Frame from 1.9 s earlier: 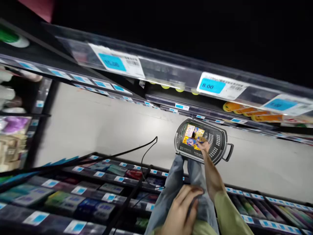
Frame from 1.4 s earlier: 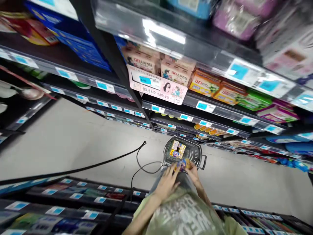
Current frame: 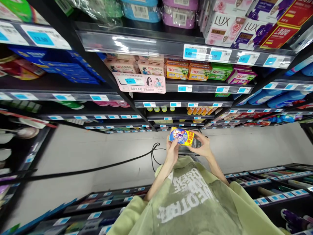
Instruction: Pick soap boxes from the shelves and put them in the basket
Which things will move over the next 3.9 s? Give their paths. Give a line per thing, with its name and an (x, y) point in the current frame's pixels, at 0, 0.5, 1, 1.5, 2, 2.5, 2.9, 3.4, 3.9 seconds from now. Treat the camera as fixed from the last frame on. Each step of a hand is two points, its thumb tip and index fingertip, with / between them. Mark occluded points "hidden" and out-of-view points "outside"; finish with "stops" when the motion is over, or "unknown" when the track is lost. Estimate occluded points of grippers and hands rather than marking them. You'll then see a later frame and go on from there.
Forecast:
yellow and blue OMO soap pack: (181, 136) (184, 139) (200, 141) (200, 145) (195, 144) (193, 142) (195, 144) (191, 145) (199, 135)
left hand: (177, 138)/(175, 134) (191, 142)/(180, 129) (199, 153)/(199, 140) (197, 149)/(190, 136) (193, 143)/(188, 136) (190, 145)/(185, 132) (196, 145)/(192, 134) (194, 145)/(187, 138) (200, 141)/(195, 131)
right hand: (187, 146)/(190, 132) (182, 153)/(190, 133) (200, 140)/(194, 137) (197, 148)/(197, 140) (204, 152)/(203, 133) (195, 153)/(198, 136) (202, 150)/(200, 139) (193, 151)/(197, 142) (201, 138)/(205, 130)

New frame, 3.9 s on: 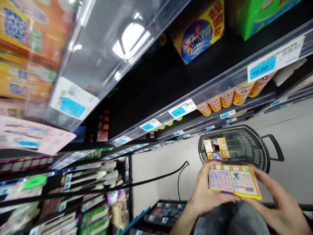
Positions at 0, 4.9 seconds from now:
yellow and blue OMO soap pack: (234, 181) outside
left hand: (242, 208)/(220, 165) outside/(174, 233)
right hand: (246, 187)/(251, 160) outside/(181, 205)

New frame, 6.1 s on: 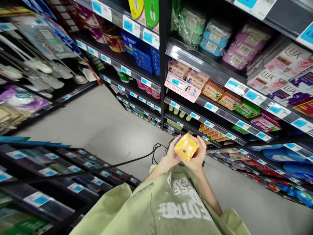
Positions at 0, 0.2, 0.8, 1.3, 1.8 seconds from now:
yellow and blue OMO soap pack: (186, 148) (185, 146) (188, 143) (187, 145) (191, 155)
left hand: (181, 134)/(186, 140) (183, 136)/(188, 142) (182, 138)/(180, 133) (177, 132)/(182, 136) (190, 143)/(191, 142)
right hand: (176, 155)/(195, 137) (175, 153)/(192, 136) (187, 153)/(195, 135) (180, 155)/(192, 141) (191, 161)/(196, 147)

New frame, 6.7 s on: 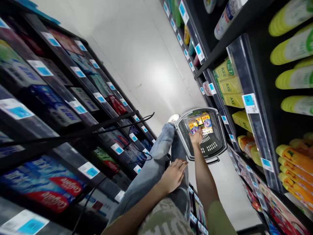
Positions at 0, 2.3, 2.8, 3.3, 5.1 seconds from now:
yellow and blue OMO soap pack: (194, 127) (178, 151) (177, 148) (187, 162) hidden
yellow and blue OMO soap pack: (207, 121) (206, 123) (206, 121) (215, 136) hidden
left hand: (183, 170)/(190, 165) (183, 154)/(181, 145) (180, 153)/(178, 148) (193, 166)/(191, 144) outside
right hand: (190, 133)/(200, 127) (204, 130)/(213, 124) (204, 124)/(210, 120) (216, 139)/(215, 135) unknown

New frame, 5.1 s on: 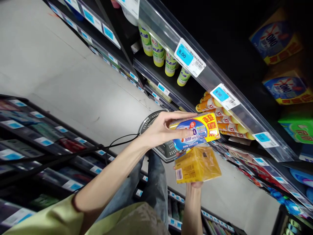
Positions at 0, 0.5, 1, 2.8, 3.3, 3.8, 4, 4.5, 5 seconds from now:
yellow and blue OMO soap pack: (196, 130) (192, 131) (197, 128) (251, 69) (260, 68) (273, 60) (280, 55) hidden hidden
yellow and blue OMO soap pack: hidden hidden hidden (169, 184) (173, 179) (173, 178) (195, 181) hidden hidden
left hand: (195, 134)/(199, 118) (193, 119)/(198, 119) (193, 128)/(201, 121) (266, 61)/(258, 55) (245, 68)/(252, 60) unknown

